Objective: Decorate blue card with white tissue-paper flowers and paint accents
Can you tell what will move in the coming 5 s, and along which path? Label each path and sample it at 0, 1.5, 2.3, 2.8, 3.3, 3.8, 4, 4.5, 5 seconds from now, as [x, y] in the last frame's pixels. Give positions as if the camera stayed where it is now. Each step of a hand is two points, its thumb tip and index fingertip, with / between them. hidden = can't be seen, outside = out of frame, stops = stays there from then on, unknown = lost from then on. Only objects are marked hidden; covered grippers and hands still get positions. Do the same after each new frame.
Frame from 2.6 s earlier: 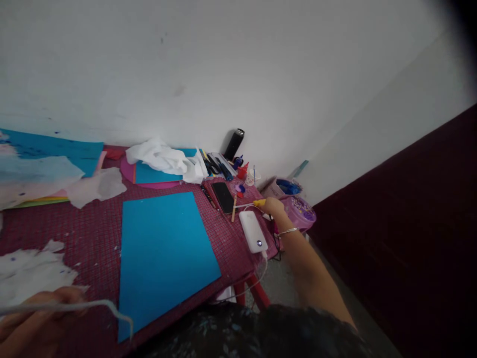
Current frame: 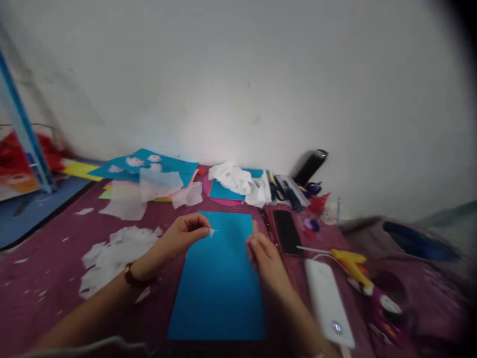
pointed wooden stick: [255, 237] hidden [263, 244] [262, 242] [268, 239] [267, 235] [266, 235] [266, 235] [264, 231]
small white tissue piece: [211, 232] [214, 225] [203, 221] [203, 222] [204, 221] [209, 224] [213, 227] [212, 230] [209, 225]
left hand: [209, 231]/[208, 233] [213, 224]/[210, 228] [204, 223]/[202, 226] [202, 221]/[200, 224] [204, 219]/[201, 222] [209, 224]/[205, 223] [213, 229]/[209, 226] [215, 233]/[213, 228] [210, 228]/[206, 223]

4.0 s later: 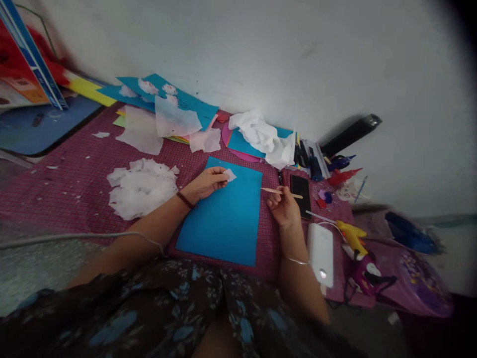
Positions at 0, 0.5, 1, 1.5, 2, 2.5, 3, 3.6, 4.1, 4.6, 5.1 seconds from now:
pointed wooden stick: [282, 193] [282, 193] [280, 190] [279, 186] [280, 186] [279, 187] [278, 188] [280, 188] [282, 187] [285, 186] [277, 182]
small white tissue piece: [230, 175] [229, 177] [225, 172] [225, 171] [224, 171] [226, 174] [225, 176] [232, 175] [250, 172] [244, 169] [246, 175]
left hand: [230, 177]/[225, 174] [232, 181]/[229, 176] [227, 176]/[223, 171] [227, 174]/[224, 171] [226, 172]/[222, 172] [228, 175]/[224, 172] [228, 176]/[225, 173] [236, 174]/[232, 172] [254, 172]/[249, 173] [246, 168]/[246, 171] [245, 173]/[245, 175]
right hand: [284, 184]/[280, 190] [284, 185]/[279, 190] [281, 183]/[277, 186] [280, 182]/[277, 184] [280, 182]/[277, 185] [279, 182]/[275, 185] [278, 183]/[274, 185] [278, 183]/[273, 185] [282, 181]/[275, 184] [284, 180]/[278, 181] [272, 179]/[269, 179]

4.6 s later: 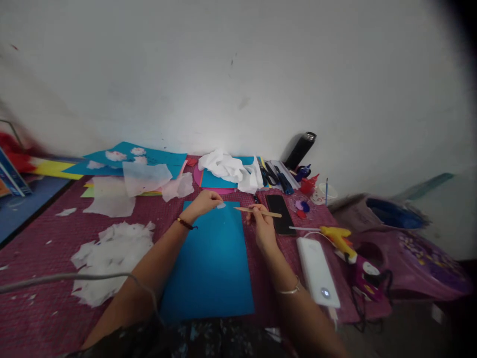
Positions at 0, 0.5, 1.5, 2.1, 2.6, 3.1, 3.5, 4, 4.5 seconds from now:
pointed wooden stick: [258, 212] [250, 211] [244, 210] [244, 210] [250, 209] [245, 207] stops
small white tissue piece: [221, 205] [224, 210] [226, 215] stops
left hand: [222, 204]/[222, 206] [223, 208]/[223, 210] [227, 212]/[229, 217] [226, 206]/[229, 210] [214, 209]/[221, 209] [216, 213]/[221, 213] [216, 214]/[222, 212] [216, 217]/[219, 215] [219, 214]/[221, 214]
right hand: [255, 207]/[251, 208] [245, 209]/[242, 210] [237, 212]/[234, 211] [238, 210]/[234, 212] [247, 207]/[243, 210] [241, 205]/[239, 208] stops

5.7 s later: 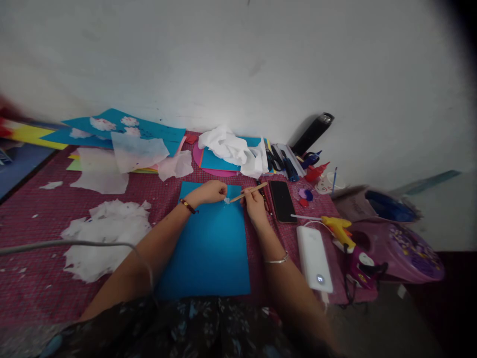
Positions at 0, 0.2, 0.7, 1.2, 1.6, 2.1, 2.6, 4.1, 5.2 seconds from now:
left hand: [222, 197]/[223, 199] [222, 197]/[223, 199] [222, 198]/[222, 200] [221, 197]/[222, 200] [221, 197]/[222, 200] [221, 192]/[224, 196] [220, 181]/[225, 178] [222, 252]/[211, 258] [210, 264]/[212, 262]

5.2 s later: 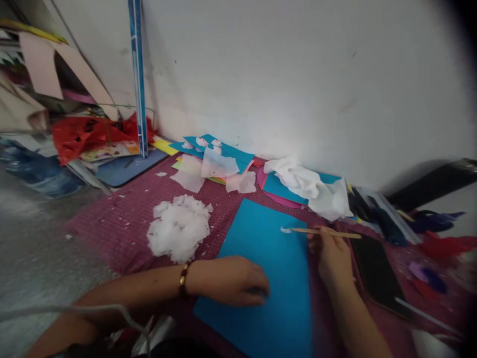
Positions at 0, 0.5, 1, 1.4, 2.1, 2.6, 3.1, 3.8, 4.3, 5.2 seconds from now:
pointed wooden stick: [325, 233] [329, 234] [332, 235] [337, 238] [329, 240] [326, 240] [316, 240] [311, 234] [330, 245] [335, 237]
small white tissue piece: hidden [209, 208] [229, 193] [275, 226] [271, 225] [271, 225] [269, 226] [269, 226] [269, 224] [290, 234]
left hand: [262, 302]/[263, 301] [203, 204]/[211, 206] [227, 194]/[223, 195] [279, 226]/[271, 225] [274, 225]/[268, 224] [274, 225]/[268, 224] [273, 226]/[266, 224] [274, 227]/[266, 226] [272, 224]/[266, 223] [289, 230]/[286, 234]
right hand: [320, 226]/[317, 230] [322, 227]/[320, 231] [330, 227]/[324, 231] [334, 231]/[329, 232] [320, 234]/[313, 232] [322, 236]/[315, 228] [313, 236]/[306, 231] [308, 235]/[302, 223] [319, 240]/[313, 234] [333, 234]/[326, 235]

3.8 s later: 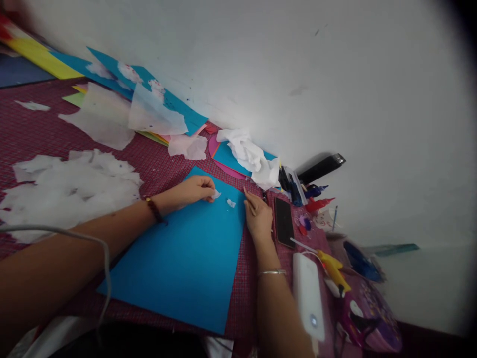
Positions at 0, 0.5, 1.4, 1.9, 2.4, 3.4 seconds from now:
pointed wooden stick: [250, 201] [263, 209] [268, 202] [264, 202] [261, 202] [269, 202]
small white tissue piece: [215, 195] [216, 193] [234, 202] [235, 203] [237, 203] [241, 202]
left hand: [220, 195]/[213, 195] [219, 193]/[212, 192] [233, 198]/[230, 202] [233, 199]/[230, 203] [233, 191]/[233, 192] [225, 194]/[226, 197]
right hand: [247, 202]/[244, 192] [256, 205]/[251, 201] [267, 200]/[262, 201] [263, 200]/[258, 201] [258, 200]/[254, 201] [267, 199]/[261, 201]

